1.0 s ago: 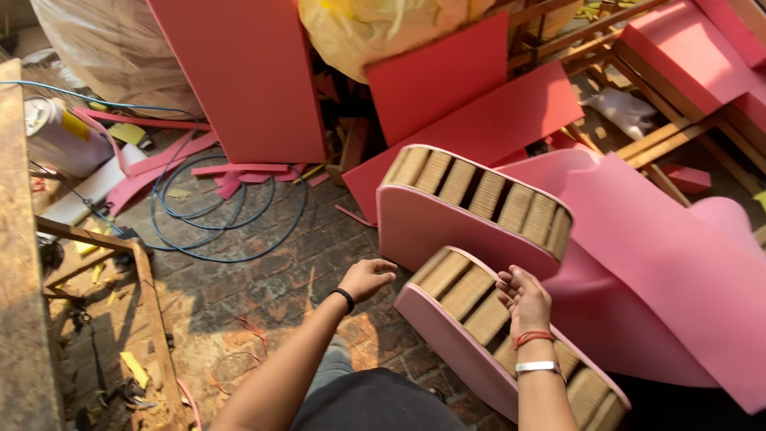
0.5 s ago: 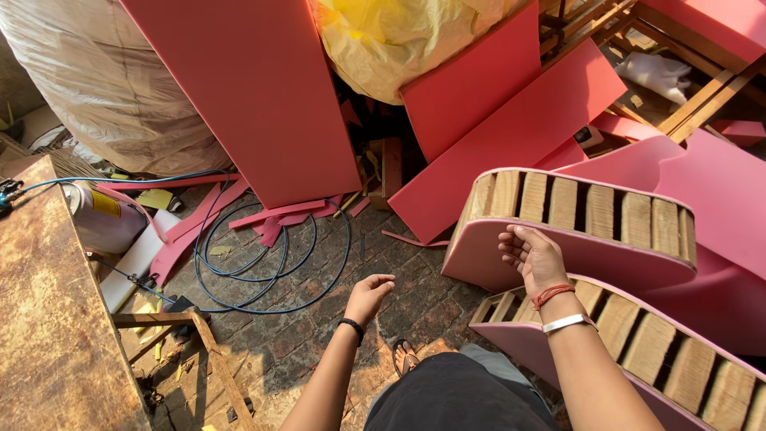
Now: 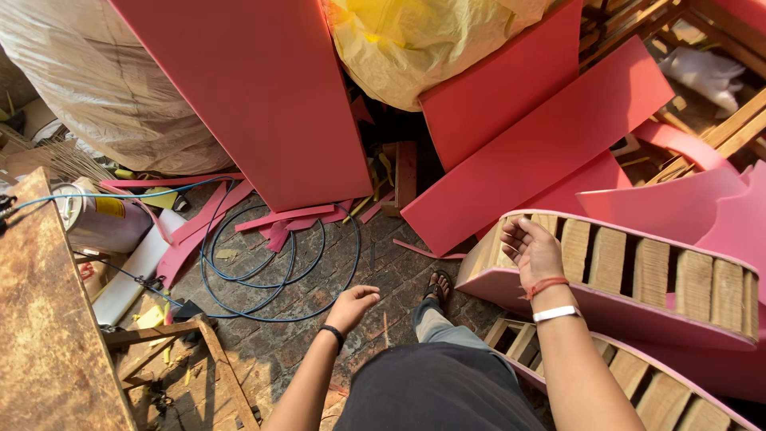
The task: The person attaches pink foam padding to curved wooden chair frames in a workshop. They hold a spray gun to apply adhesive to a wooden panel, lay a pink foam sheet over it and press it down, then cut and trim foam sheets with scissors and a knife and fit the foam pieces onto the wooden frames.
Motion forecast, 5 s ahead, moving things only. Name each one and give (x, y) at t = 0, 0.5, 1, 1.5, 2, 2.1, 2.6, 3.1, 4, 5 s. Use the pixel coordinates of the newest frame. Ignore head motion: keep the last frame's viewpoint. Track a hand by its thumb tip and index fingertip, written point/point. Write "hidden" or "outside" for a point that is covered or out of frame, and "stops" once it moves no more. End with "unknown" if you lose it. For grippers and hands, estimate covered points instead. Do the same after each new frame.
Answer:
large pink foam sheet: (509, 86) (509, 86) (509, 86) (509, 86) (521, 97) (523, 96) (523, 100) (526, 98) (607, 107) outside
left hand: (381, 294)/(383, 289) (403, 228)/(406, 227) (446, 176)/(448, 179) (464, 158)/(462, 157) (470, 165)/(467, 161) (473, 155)/(468, 147) (466, 147)/(451, 136) (466, 157)/(453, 135) (497, 172)/(518, 153) (322, 186)/(320, 137)
right hand: (524, 220)/(514, 222) (541, 192)/(533, 193) (544, 201)/(536, 202) (536, 224)/(528, 222) (535, 238)/(529, 236) (531, 234)/(525, 232) (512, 241)/(505, 239) (516, 230)/(508, 228) (562, 138)/(578, 160) outside

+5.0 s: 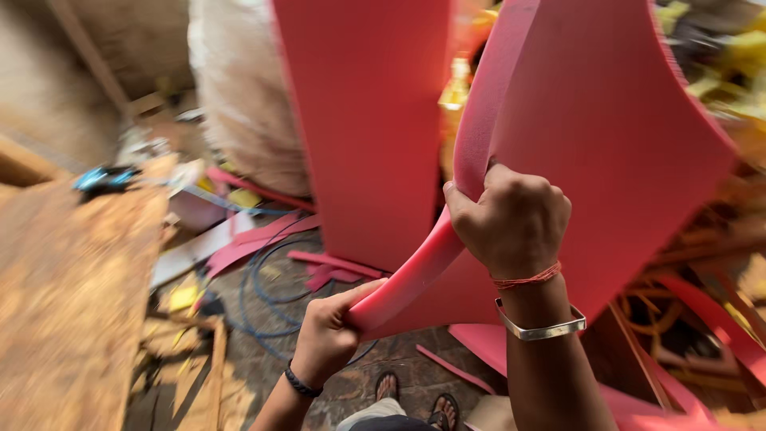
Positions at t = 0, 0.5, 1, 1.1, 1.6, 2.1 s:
large pink foam sheet: (574, 150) hidden outside outside outside outside
left hand: (365, 323)/(384, 281) outside outside outside outside outside
right hand: (453, 182)/(482, 189) outside (43, 286)/(51, 275) (78, 280)/(83, 273) (76, 279)/(70, 281) (26, 305)/(28, 304)

